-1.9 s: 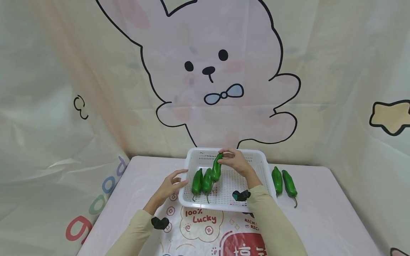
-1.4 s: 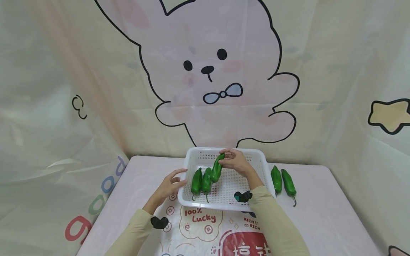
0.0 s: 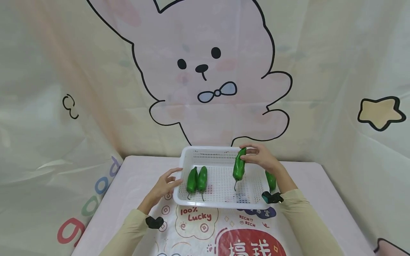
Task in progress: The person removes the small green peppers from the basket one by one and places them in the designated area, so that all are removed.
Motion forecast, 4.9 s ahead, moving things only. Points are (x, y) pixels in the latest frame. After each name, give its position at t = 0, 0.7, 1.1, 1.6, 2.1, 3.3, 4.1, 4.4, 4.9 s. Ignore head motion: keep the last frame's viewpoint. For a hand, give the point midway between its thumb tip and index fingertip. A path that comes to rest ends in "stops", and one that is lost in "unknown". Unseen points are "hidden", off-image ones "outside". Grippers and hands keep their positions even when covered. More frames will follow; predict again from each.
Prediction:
green pepper: (239, 166) (258, 168) (268, 169) (280, 169) (291, 173) (298, 179) (293, 179) stops
right hand: (244, 154) (263, 157) (275, 157) (287, 157) (298, 162) (303, 169) (296, 169) (295, 170) (301, 170)

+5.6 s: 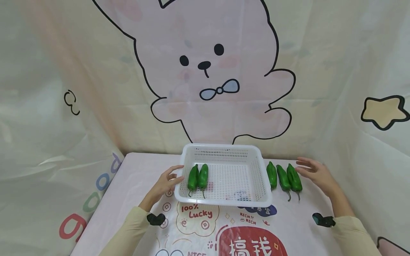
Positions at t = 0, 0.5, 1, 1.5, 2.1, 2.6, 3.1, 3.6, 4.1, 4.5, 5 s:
right hand: (301, 165) (289, 161) (266, 153) (245, 151) (226, 155) (217, 157) (211, 162) (210, 164) (206, 166) (204, 169) (204, 170)

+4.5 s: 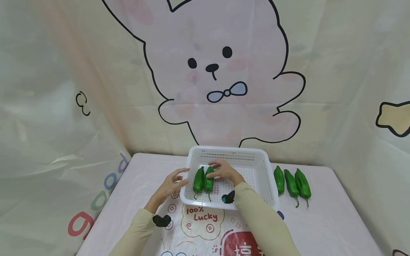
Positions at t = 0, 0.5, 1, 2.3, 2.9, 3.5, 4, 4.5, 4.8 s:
green pepper: (209, 180) (209, 180) (209, 180) (208, 176) (213, 167) (221, 158) (229, 157) (238, 160) (247, 164)
right hand: (210, 172) (209, 173) (211, 172) (210, 170) (215, 159) (224, 149) (234, 147) (243, 151) (251, 155)

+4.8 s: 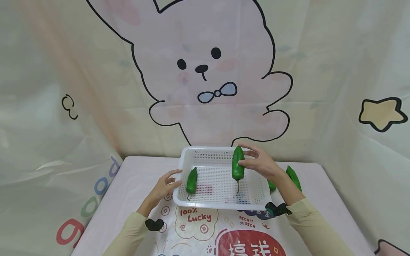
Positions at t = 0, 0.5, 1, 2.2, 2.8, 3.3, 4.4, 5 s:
green pepper: (238, 164) (258, 173) (271, 180) (305, 185) (310, 184) (307, 182) stops
right hand: (242, 154) (262, 164) (275, 171) (310, 175) (314, 176) (311, 174) (310, 177) (316, 173)

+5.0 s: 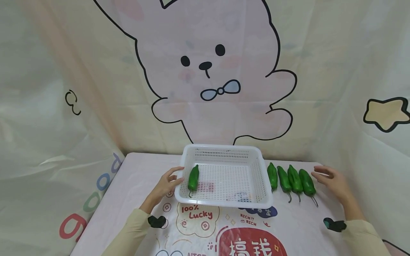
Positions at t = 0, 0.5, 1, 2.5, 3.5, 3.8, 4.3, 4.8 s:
right hand: (318, 173) (298, 164) (267, 157) (219, 160) (202, 164) (200, 165) (198, 168) (194, 170)

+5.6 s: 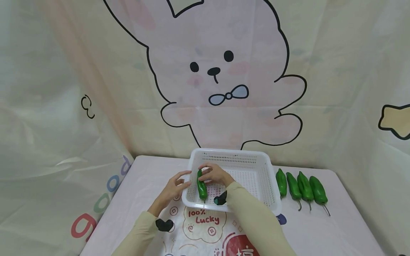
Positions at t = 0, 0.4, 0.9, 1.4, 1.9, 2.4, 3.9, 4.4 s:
green pepper: (201, 185) (202, 183) (204, 175) (204, 170) (210, 164) (215, 158) (282, 169) (312, 182)
right hand: (201, 175) (203, 174) (207, 165) (207, 159) (213, 153) (218, 148) (287, 158) (319, 172)

